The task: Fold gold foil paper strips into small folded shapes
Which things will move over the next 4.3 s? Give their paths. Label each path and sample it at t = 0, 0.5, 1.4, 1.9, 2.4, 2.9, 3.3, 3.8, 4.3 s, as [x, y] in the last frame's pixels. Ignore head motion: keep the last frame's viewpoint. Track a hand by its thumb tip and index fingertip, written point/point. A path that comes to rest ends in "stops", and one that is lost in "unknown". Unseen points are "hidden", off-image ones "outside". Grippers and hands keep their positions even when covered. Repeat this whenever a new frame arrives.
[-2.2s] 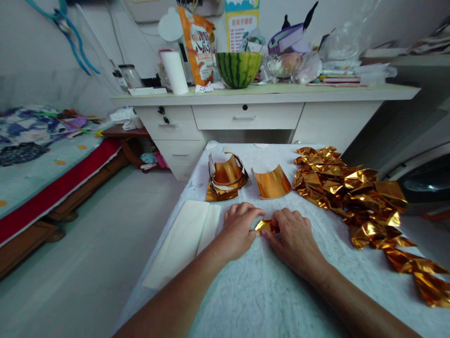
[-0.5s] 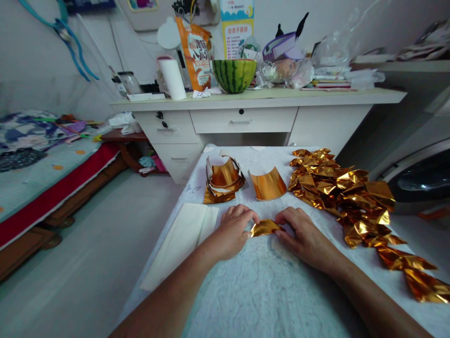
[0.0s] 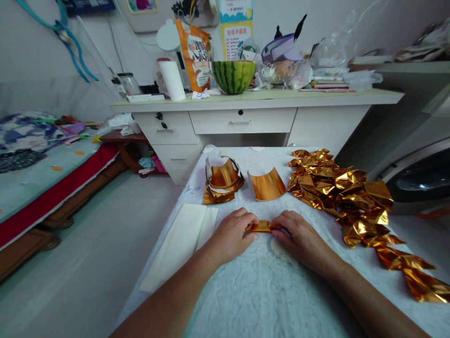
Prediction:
small folded gold foil ingot: [261, 227] [264, 225] [264, 229] [265, 227] [267, 230] [270, 225] [271, 228] [271, 232] [272, 239]
left hand: [255, 236]/[259, 229] [255, 226]/[259, 224] [251, 225]/[259, 228] [251, 222]/[257, 220] [253, 214]/[252, 220] [257, 225]/[255, 219] [258, 229]/[254, 223] [261, 235]/[257, 228] [263, 241]/[258, 232]
right hand: [275, 230]/[272, 232] [279, 226]/[273, 227] [280, 229]/[276, 232] [279, 227]/[281, 234] [281, 239]/[282, 236] [288, 229]/[287, 226] [290, 234]/[287, 230] [288, 236]/[286, 233] [287, 241]/[287, 240]

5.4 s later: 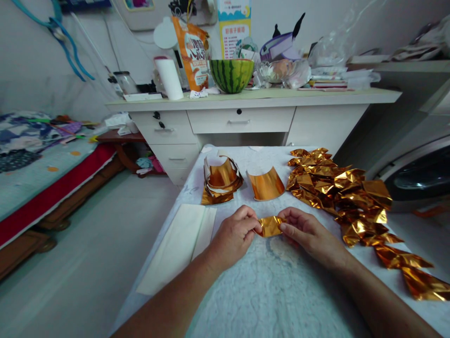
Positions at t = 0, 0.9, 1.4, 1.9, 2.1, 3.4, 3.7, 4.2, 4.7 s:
small folded gold foil ingot: [271, 226] [267, 225] [265, 226] [264, 226] [265, 224] [317, 195] [311, 191] [311, 191] hidden
left hand: [251, 233]/[262, 236] [257, 229]/[261, 222] [255, 225]/[256, 229] [252, 224]/[253, 227] [250, 225]/[252, 227] [252, 219]/[252, 218] [252, 222]/[253, 221] stops
right hand: [278, 225]/[280, 225] [277, 225]/[278, 224] [276, 227]/[275, 227] [276, 230]/[273, 224] [281, 236]/[273, 215] [325, 192]/[324, 190] [324, 190]/[324, 182] [317, 193]/[319, 187] [292, 210]/[286, 203]

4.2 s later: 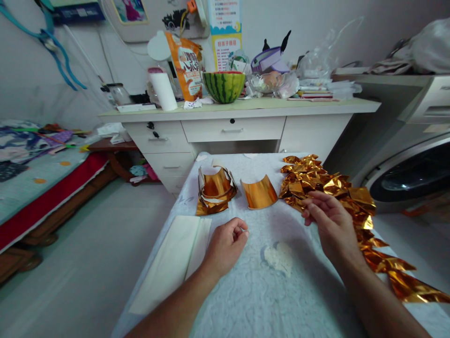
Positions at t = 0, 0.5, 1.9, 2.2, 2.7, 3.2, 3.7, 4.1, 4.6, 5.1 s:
curved stack of gold foil sheets: [259, 193] [259, 193] [261, 209] [259, 213] [259, 210] [262, 209] [263, 200] [262, 198] [261, 197] [259, 195]
pointed gold foil ingot: hidden hidden hidden hidden hidden hidden [287, 178] [279, 172] [274, 174] [274, 174]
left hand: [247, 233]/[247, 234] [245, 235]/[247, 233] [245, 215]/[251, 218] [242, 210]/[242, 204] [240, 209]/[239, 198] [244, 213]/[249, 207] [248, 202]/[253, 194] [248, 201]/[249, 196] [256, 205]/[254, 203] [261, 212]/[263, 207]
right hand: [307, 202]/[310, 195] [285, 218]/[279, 211] [286, 206]/[278, 206] [286, 203]/[284, 199] [277, 207]/[278, 205] [279, 203]/[277, 190] [275, 196]/[272, 187] [276, 195]/[274, 187] [277, 195]/[273, 197] [278, 204]/[268, 190]

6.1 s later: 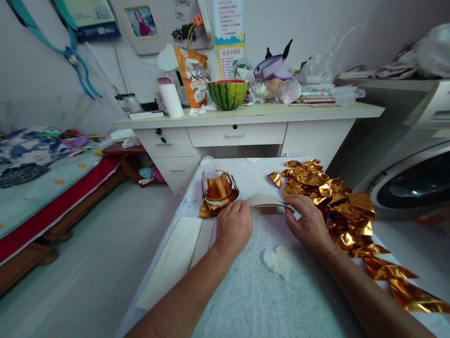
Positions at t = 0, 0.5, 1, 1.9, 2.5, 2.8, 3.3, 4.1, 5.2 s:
curved stack of gold foil sheets: [266, 202] [264, 212] [263, 213] [261, 205] [262, 204] [262, 204] [265, 203] [266, 204] [261, 200]
left hand: [245, 213]/[249, 210] [239, 203]/[243, 204] [246, 220]/[244, 203] [245, 220]/[248, 203] [247, 217]/[245, 200] [247, 218]/[246, 202] [248, 218]/[250, 203] [253, 219]/[251, 203] [248, 215]/[252, 207]
right hand: [287, 209]/[283, 206] [281, 204]/[285, 199] [282, 213]/[280, 208] [273, 216]/[272, 219] [272, 209]/[281, 211] [279, 207]/[281, 211] [283, 205]/[284, 203] [284, 202]/[284, 207] [291, 234]/[293, 239]

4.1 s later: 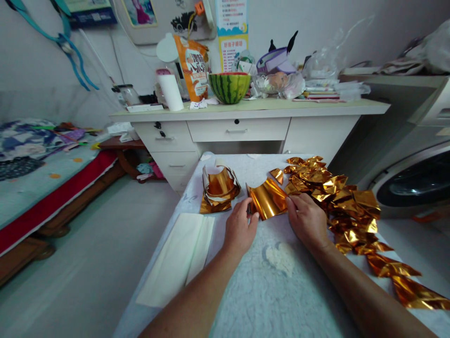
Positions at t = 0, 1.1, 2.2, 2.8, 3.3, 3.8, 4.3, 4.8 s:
curved stack of gold foil sheets: [268, 200] [263, 196] [260, 193] stops
single gold foil sheet: hidden [279, 245] [275, 246] [278, 243] [277, 228] [281, 230] [274, 244] [273, 239]
left hand: [255, 215]/[253, 200] [249, 211]/[254, 203] [249, 211]/[251, 200] [259, 231]/[264, 232] [252, 225]/[259, 219] [257, 240]/[274, 229] [260, 255]/[260, 262] [255, 235]/[257, 239]
right hand: [287, 199]/[286, 203] [294, 230]/[296, 236] [287, 234]/[281, 232] [291, 221]/[289, 222] [294, 223]/[290, 220] [303, 232]/[300, 231] [290, 250]/[292, 255] [281, 234]/[287, 237]

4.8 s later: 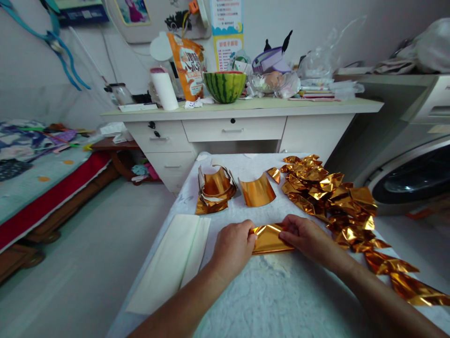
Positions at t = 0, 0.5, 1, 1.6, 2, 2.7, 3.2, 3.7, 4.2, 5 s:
left hand: [253, 236]/[254, 239] [251, 236]/[252, 223] [251, 236]/[254, 231] [253, 234]/[256, 227] [255, 230]/[256, 234] stops
right hand: [279, 234]/[284, 237] [282, 230]/[282, 227] [281, 230]/[278, 226] [280, 230]/[280, 221] [280, 228]/[285, 235] stops

